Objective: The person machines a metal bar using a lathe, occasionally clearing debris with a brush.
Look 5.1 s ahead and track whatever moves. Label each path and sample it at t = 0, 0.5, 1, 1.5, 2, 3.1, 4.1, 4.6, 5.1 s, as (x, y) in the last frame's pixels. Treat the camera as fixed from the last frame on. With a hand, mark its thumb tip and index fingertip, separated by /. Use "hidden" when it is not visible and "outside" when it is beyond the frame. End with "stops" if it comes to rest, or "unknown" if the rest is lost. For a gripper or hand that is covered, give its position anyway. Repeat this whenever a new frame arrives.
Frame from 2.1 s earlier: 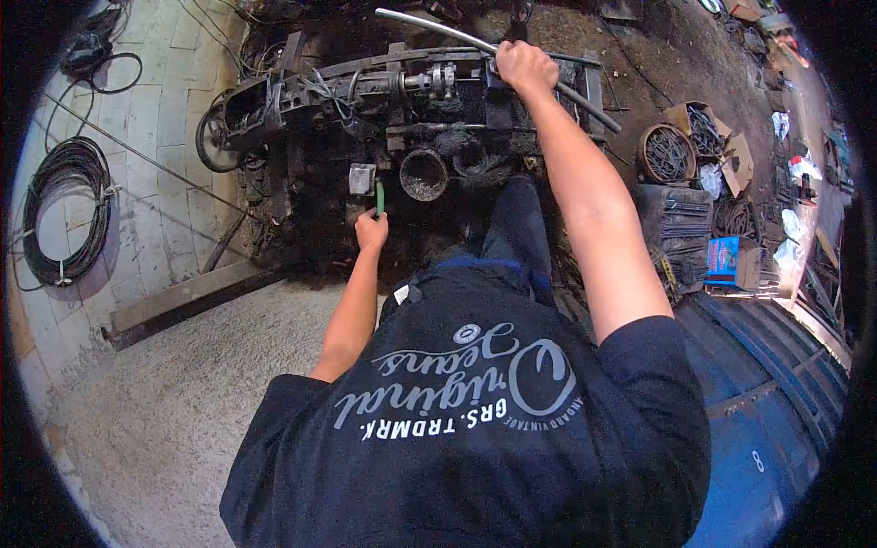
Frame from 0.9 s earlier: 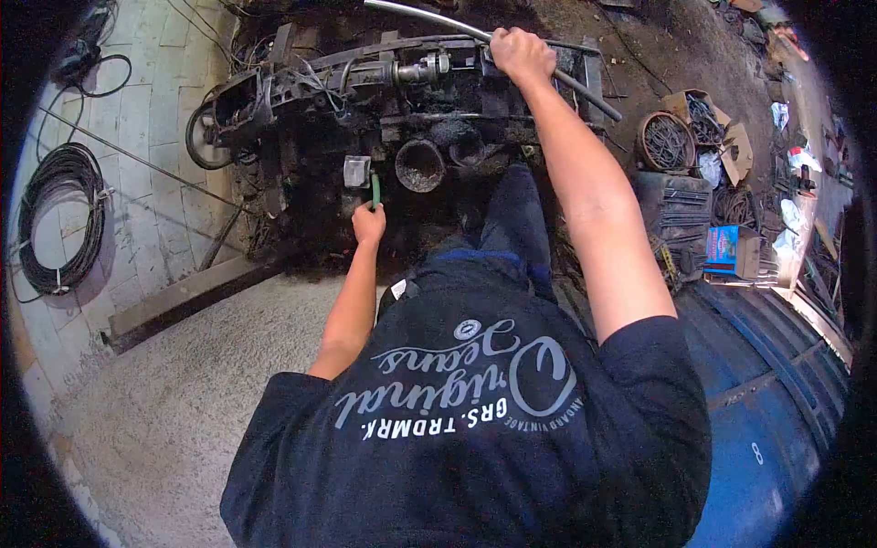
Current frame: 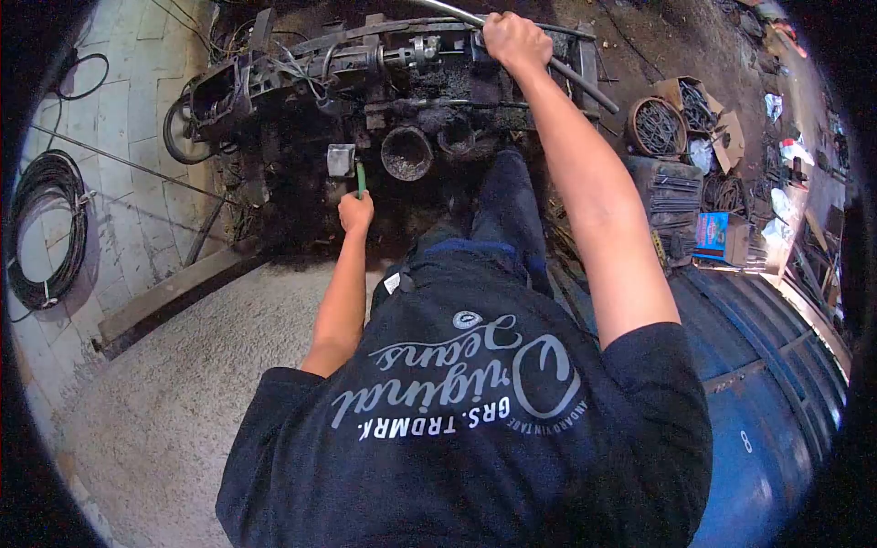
thin metal rod: hidden hidden hidden (575, 109) (573, 99) (510, 175) (216, 127) (205, 148) (202, 152)
left hand: (365, 190)/(358, 193) (371, 196)/(364, 202) (381, 186)/(371, 193) (371, 201)/(366, 201) (381, 154)/(367, 146) (290, 126)/(285, 116) (158, 127)/(153, 133) (166, 120)/(175, 120) (165, 119)/(172, 122)
right hand: (498, 16)/(507, 28) (496, 13)/(507, 25) (493, 15)/(508, 25) (508, 131)/(512, 117) (548, 127)/(556, 123) (523, 210)/(528, 210) (227, 130)/(234, 132) (208, 126)/(208, 132) (205, 127)/(206, 133)

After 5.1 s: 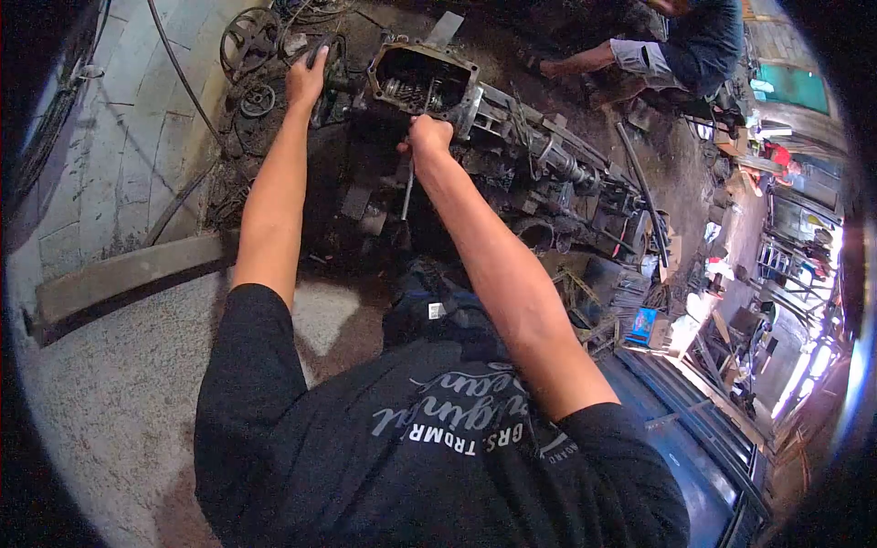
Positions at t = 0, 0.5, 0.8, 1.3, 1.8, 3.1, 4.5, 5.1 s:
thin metal rod: (417, 149) (449, 161) (431, 153) (511, 130) (523, 101) stops
left hand: (328, 46)/(311, 52) (323, 49)/(313, 54) (325, 49)/(309, 55) (325, 51)/(309, 53) (325, 50)/(308, 54) (323, 56)/(311, 57) (328, 45)/(317, 57) (309, 60)/(303, 55)
right hand: (418, 116)/(411, 121) (441, 129)/(434, 136) (427, 122)/(421, 127) (506, 133)/(512, 132) (501, 103)/(504, 95) (502, 101)/(507, 97) (504, 105)/(507, 96) (502, 105)/(499, 98)

